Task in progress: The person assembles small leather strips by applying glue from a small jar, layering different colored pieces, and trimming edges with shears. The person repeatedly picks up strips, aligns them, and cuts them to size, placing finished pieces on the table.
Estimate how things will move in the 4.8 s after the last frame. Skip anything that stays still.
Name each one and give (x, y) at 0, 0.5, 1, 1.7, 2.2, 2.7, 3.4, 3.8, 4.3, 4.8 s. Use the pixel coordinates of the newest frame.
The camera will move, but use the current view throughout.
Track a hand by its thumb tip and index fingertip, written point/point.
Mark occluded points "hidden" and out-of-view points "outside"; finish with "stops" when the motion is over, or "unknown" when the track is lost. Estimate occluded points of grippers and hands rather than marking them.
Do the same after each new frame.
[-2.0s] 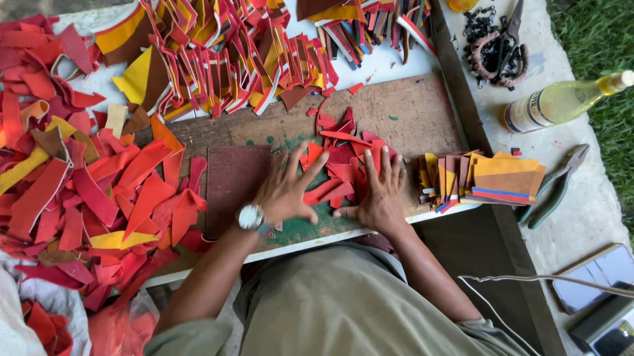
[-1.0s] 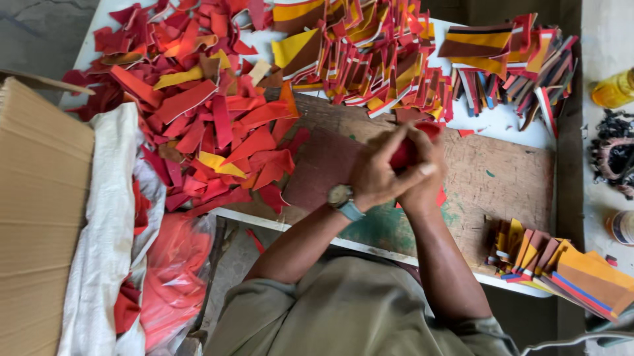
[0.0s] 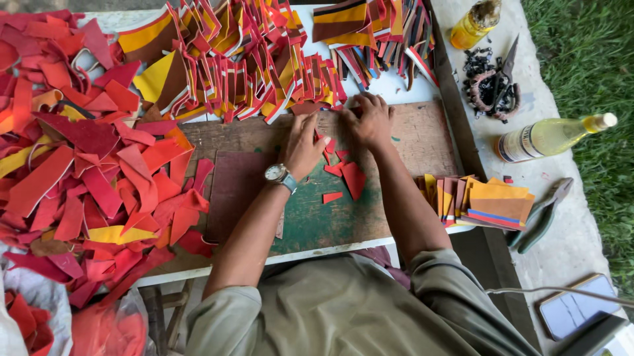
maroon rectangular sandpaper sheet: (243, 193) (243, 193) (243, 193) (243, 193) (243, 193) (263, 192) (236, 209) (263, 198) (264, 204) (264, 204)
small bunch of red leather offcuts: (344, 176) (344, 176) (358, 175) (337, 187) (314, 179) hidden hidden hidden hidden hidden
tiny red leather scrap: (376, 114) (374, 117) (352, 128) hidden hidden hidden hidden hidden hidden hidden
large heap of red leather scraps: (89, 168) (89, 168) (89, 168) (89, 168) (89, 168) (89, 168) (89, 168) (96, 170) (86, 154) (63, 149)
left hand: (326, 139)/(316, 111) (337, 153)/(336, 151) (357, 180)/(345, 137) (314, 153)/(316, 132) (263, 232)/(255, 219) (258, 233)/(253, 222) (255, 253)/(249, 242) (234, 190)/(196, 171) (183, 147)/(164, 125) (129, 134)/(112, 108)
right hand: (345, 111)/(357, 96) (381, 113)/(386, 114) (361, 134)/(361, 111) (335, 182)/(335, 147) (316, 178)/(316, 174) (271, 170)/(248, 144) (237, 201)/(224, 158) (249, 231)/(240, 186) (260, 229)/(254, 186) (260, 226)/(253, 184)

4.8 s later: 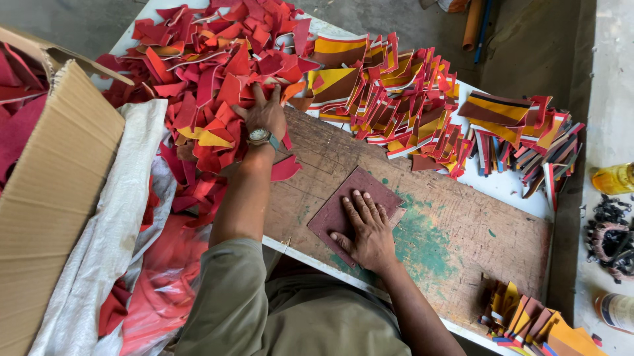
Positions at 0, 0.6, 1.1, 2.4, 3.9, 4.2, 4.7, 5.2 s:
maroon rectangular sandpaper sheet: (355, 216) (355, 216) (355, 216) (355, 216) (355, 216) (355, 216) (355, 216) (375, 225)
large heap of red leather scraps: (213, 94) (212, 100) (217, 112) (212, 86) (205, 82) (199, 77) (254, 93) (254, 93)
left hand: (273, 109)/(274, 85) (304, 104)/(304, 91) (241, 131)/(223, 105) (266, 176)/(244, 143) (320, 93)/(316, 91) (282, 72)/(277, 72) (298, 94)/(290, 83) (367, 228)/(357, 185)
right hand: (332, 234)/(347, 197) (334, 231)/(348, 194) (326, 228)/(338, 187) (319, 209)/(322, 172) (340, 222)/(346, 194) (339, 224)/(345, 196) (340, 242)/(346, 209) (399, 254)/(417, 228)

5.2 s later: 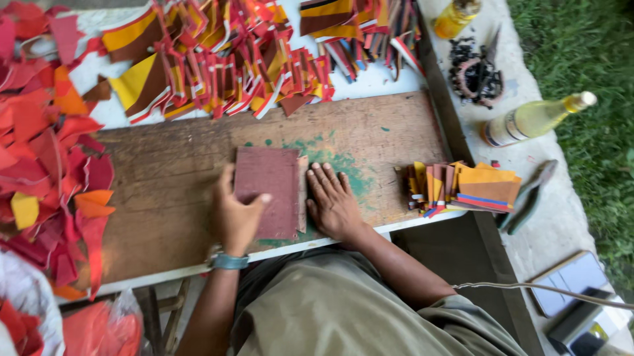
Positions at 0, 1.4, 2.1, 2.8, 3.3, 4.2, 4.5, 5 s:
glass jar of yellow glue: (454, 20) (373, 117) (278, 208) (330, 193) (319, 189) stops
glue-crusted round jar lid: (468, 4) (394, 111) (439, 95) (400, 124) stops
maroon rectangular sandpaper sheet: (267, 193) (215, 208) stops
brown and yellow striped leather piece: (327, 15) (327, 15) (327, 15) (327, 15) (325, 20) (323, 1) (296, 83) (289, 163)
left hand: (270, 197)/(235, 167) (328, 194)/(288, 140) (301, 230)/(298, 204) (342, 211)/(327, 178) (279, 201)/(259, 182) (255, 176)/(240, 161) (303, 102)/(290, 69) (285, 149)/(278, 131)
right hand: (309, 200)/(311, 170) (376, 136)/(388, 103) (414, 100)/(428, 85) (385, 67)/(398, 57) (347, 28)/(359, 19) (357, 13)/(364, 8) (325, 106)/(329, 98) (322, 155)/(315, 139)

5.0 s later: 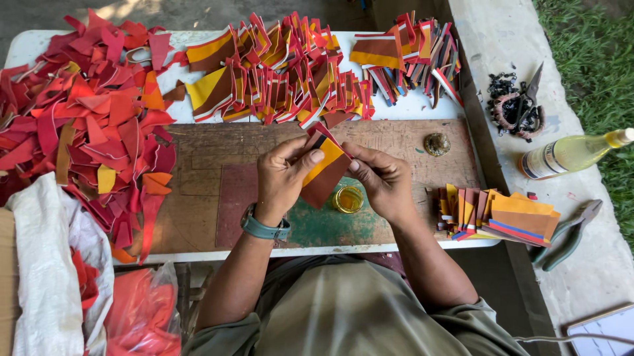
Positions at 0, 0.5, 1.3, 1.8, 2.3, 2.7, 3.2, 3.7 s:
glass jar of yellow glue: (348, 199) (348, 199) (347, 197) (359, 187) (384, 193) (399, 193) (403, 192) (411, 193)
brown and yellow striped leather piece: (323, 166) (323, 168) (295, 174) (288, 191) (286, 198) (310, 197) (329, 192) (352, 190)
left hand: (319, 153)/(315, 136) (320, 154)/(312, 149) (289, 167)/(288, 162) (287, 183)/(286, 175) (285, 190)/(284, 184) (311, 198)/(310, 192) (324, 190)/(327, 184) (350, 182)/(349, 175)
right hand: (353, 163)/(348, 147) (349, 174)/(350, 144) (346, 214)/(352, 171) (365, 214)/(362, 189) (386, 206)/(384, 193) (394, 219)/(401, 196) (401, 220)/(403, 195) (429, 226)/(427, 201)

